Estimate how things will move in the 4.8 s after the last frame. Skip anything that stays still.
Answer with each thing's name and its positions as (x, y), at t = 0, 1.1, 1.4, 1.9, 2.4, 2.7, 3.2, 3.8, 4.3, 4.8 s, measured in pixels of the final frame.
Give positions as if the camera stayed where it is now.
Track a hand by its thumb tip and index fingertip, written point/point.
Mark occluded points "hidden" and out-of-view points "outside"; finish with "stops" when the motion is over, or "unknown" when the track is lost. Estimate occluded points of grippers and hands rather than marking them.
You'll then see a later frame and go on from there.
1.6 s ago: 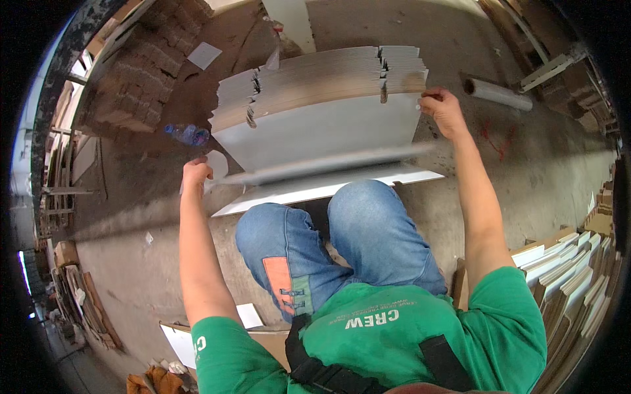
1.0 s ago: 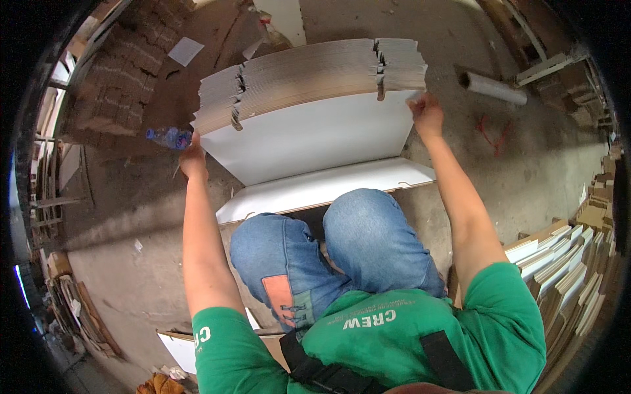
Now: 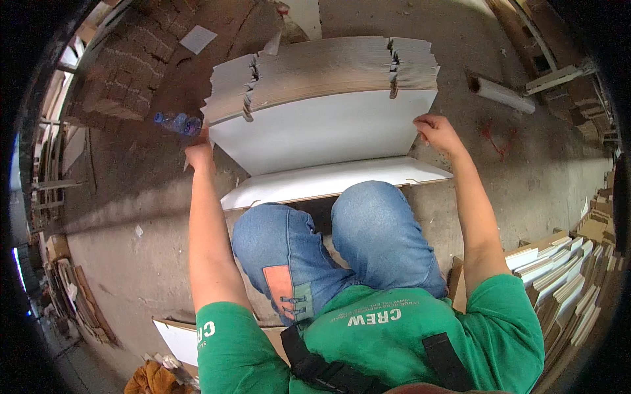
white sticker sheet: (189, 161) (189, 165) (188, 164) (205, 160) (202, 164) (196, 174) (188, 200) (211, 183) (207, 185) (186, 158)
white cardboard sheet: (322, 128) (323, 181) hidden hidden hidden hidden hidden hidden hidden hidden
white cardboard sheet: hidden (321, 133) (322, 132) (322, 140) (321, 138) (322, 136) (312, 158) (330, 164) (326, 188) hidden
white cardboard sheet: hidden hidden hidden hidden hidden (265, 172) (265, 172) (336, 129) (326, 175) (326, 175)
left hand: (203, 125)/(195, 127) (207, 128)/(206, 144) (202, 129)/(199, 143) (203, 135)/(203, 146) (200, 145)/(204, 158) (215, 141)/(214, 149) (206, 169)/(206, 176) (203, 180)/(204, 187) (207, 193)/(202, 190) (199, 120)/(201, 134)
right hand: (415, 126)/(413, 125) (395, 143)/(400, 146) (404, 112)/(404, 91) (403, 105)/(401, 107) (439, 83)/(432, 84) (433, 87)/(427, 77) (420, 113)/(415, 101) (417, 108)/(414, 93) (416, 110)/(405, 101) (426, 91)/(431, 82)

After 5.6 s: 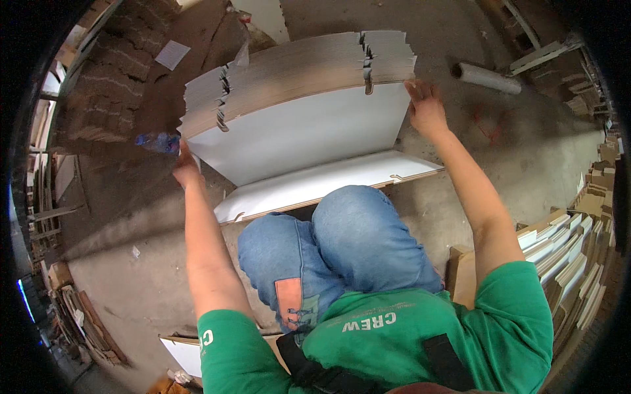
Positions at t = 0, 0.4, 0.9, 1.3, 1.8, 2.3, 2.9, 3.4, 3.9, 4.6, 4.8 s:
white sticker sheet: (195, 164) (187, 164) (242, 159) (260, 223) (286, 188) (138, 174) (193, 164) (185, 163) (186, 172) (172, 172) (187, 165)
white cardboard sheet: (304, 133) (304, 137) (314, 181) (314, 181) (314, 181) (314, 181) (314, 181) hidden hidden hidden hidden
white cardboard sheet: hidden hidden (326, 145) (326, 145) (326, 145) (300, 132) (305, 130) (315, 181) (315, 181) hidden hidden
white cardboard sheet: hidden hidden hidden hidden hidden hidden hidden (299, 131) (308, 140) (313, 180) (313, 180)
left hand: (184, 141)/(191, 157) (181, 147)/(180, 153) (233, 187)/(215, 158) (277, 225)/(255, 196) (295, 177)/(288, 152) (162, 168)/(161, 162) (185, 145)/(187, 150) (178, 138)/(177, 144) (179, 156)/(179, 156) (177, 145)/(174, 152) (182, 141)/(183, 146)
right hand: (416, 106)/(409, 84) (412, 106)/(412, 92) (405, 109)/(403, 115) (325, 205)/(314, 201) (326, 176)/(316, 168) (389, 107)/(389, 101) (407, 89)/(412, 93) (387, 98)/(389, 92) (423, 85)/(425, 82) (390, 86)/(401, 84) (416, 86)/(423, 90)

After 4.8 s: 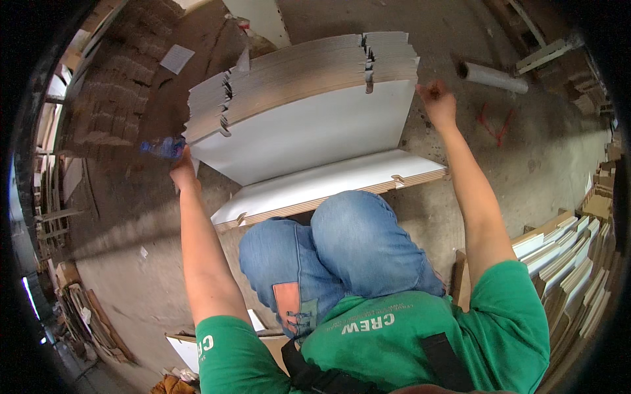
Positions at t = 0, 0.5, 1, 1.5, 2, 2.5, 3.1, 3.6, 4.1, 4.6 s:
white sticker sheet: (191, 169) (175, 181) (243, 194) (279, 199) (285, 193) (289, 186) (166, 171) (179, 177) (192, 165) (192, 162)
white cardboard sheet: (304, 133) (306, 177) hidden hidden hidden hidden hidden hidden hidden hidden
white cardboard sheet: hidden (304, 152) (304, 152) (304, 152) (304, 152) (304, 152) (305, 131) (305, 133) (314, 152) (324, 180)
left hand: (186, 146)/(188, 150) (181, 186)/(174, 185) (245, 211)/(233, 189) (270, 201)/(256, 179) (269, 186)/(260, 166) (267, 185)/(260, 164) (192, 159)/(186, 165) (189, 148)/(184, 154) (188, 160)/(185, 158) (190, 136)/(189, 144)
right hand: (419, 87)/(426, 90) (413, 137)/(419, 139) (304, 172)/(293, 161) (318, 176)/(309, 169) (320, 175)/(314, 169) (337, 125)/(321, 132) (384, 101)/(385, 96) (402, 84)/(407, 92) (419, 82)/(415, 80) (408, 87)/(414, 82)

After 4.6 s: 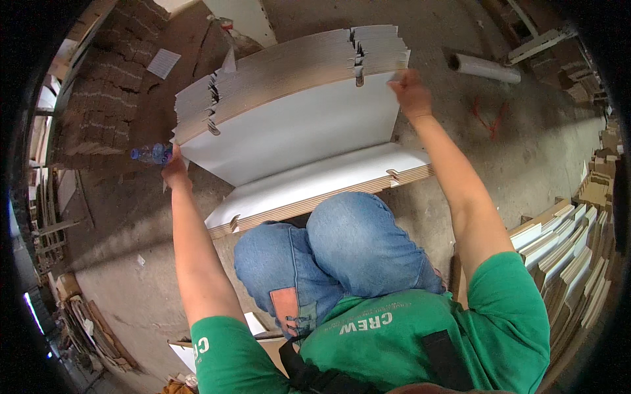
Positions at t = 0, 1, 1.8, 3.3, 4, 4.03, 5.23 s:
white sticker sheet: (179, 170) (179, 179) (172, 184) (330, 226) (308, 223) (309, 223) (243, 142)
white cardboard sheet: (294, 131) (310, 183) hidden hidden hidden hidden hidden
white cardboard sheet: hidden (292, 137) (310, 182) hidden hidden hidden hidden
left hand: (175, 145)/(175, 153) (174, 154)/(173, 161) (175, 199)/(165, 186) (303, 223)/(301, 214) (267, 223)/(262, 200) (271, 221)/(263, 194) (213, 176)/(194, 152)
right hand: (394, 81)/(400, 75) (403, 77)/(411, 83) (405, 128)/(406, 132) (369, 195)/(359, 187) (349, 182)/(344, 158) (340, 193)/(333, 171) (332, 115)/(315, 106)

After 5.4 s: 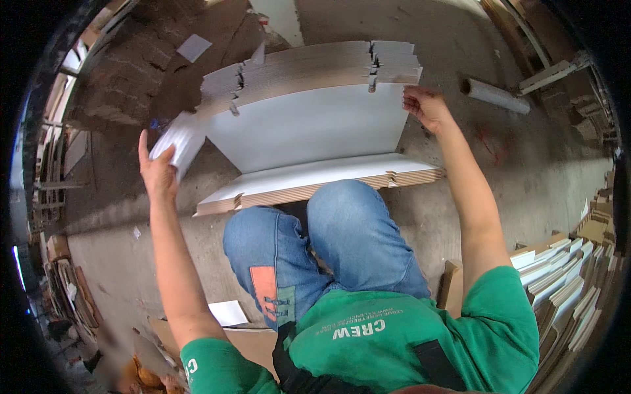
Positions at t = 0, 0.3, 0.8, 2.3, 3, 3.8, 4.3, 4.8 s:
white sticker sheet: (180, 143) (142, 168) (189, 140) (192, 146) (192, 147) (241, 166) (254, 170) (187, 135)
white cardboard sheet: (311, 125) (286, 125) (272, 130) hidden hidden hidden hidden hidden
white cardboard sheet: hidden hidden hidden (303, 125) (309, 175) hidden hidden hidden
white cardboard sheet: hidden hidden hidden hidden hidden (259, 141) (259, 141) (298, 120)
left hand: (173, 147)/(157, 131) (171, 159)/(167, 156) (195, 125)/(193, 134) (190, 126)/(190, 138) (189, 127)/(183, 132) (235, 174)/(224, 145) (253, 159)/(252, 141) (182, 135)/(181, 120)
right hand: (407, 87)/(402, 87) (398, 98)/(400, 94) (407, 94)/(410, 93) (396, 92)/(403, 88) (394, 91)/(397, 82) (278, 135)/(274, 126) (270, 151)/(264, 143) (364, 94)/(363, 92)

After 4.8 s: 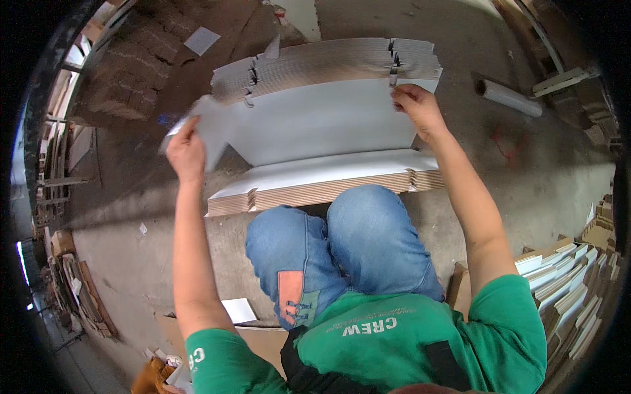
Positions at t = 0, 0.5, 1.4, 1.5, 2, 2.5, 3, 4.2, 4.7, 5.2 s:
white sticker sheet: (202, 130) (204, 142) (208, 134) (198, 132) (207, 138) (204, 141) (202, 144) (345, 161) (296, 139) (194, 143)
white cardboard sheet: (323, 118) (319, 119) (329, 168) (329, 168) hidden hidden hidden hidden hidden hidden
white cardboard sheet: hidden hidden (327, 118) (321, 120) (332, 168) hidden hidden hidden hidden hidden
white cardboard sheet: hidden hidden hidden hidden (323, 118) (327, 167) hidden hidden hidden hidden
white cardboard sheet: hidden hidden hidden hidden hidden hidden hidden (358, 125) (358, 125) (323, 113)
left hand: (198, 130)/(196, 114) (197, 121)/(199, 133) (207, 118)/(203, 126) (199, 119)/(197, 123) (209, 111)/(199, 127) (201, 118)/(194, 125) (200, 125)/(197, 128) (333, 165)/(325, 138) (264, 129)/(262, 111) (208, 119)/(203, 126)
right hand: (391, 95)/(389, 92) (420, 95)/(425, 97) (427, 94)/(436, 90) (432, 87)/(439, 82) (423, 93)/(427, 88) (419, 89)/(422, 82) (443, 87)/(448, 84) (388, 144)/(387, 138) (385, 112)/(381, 109) (416, 92)/(420, 90)

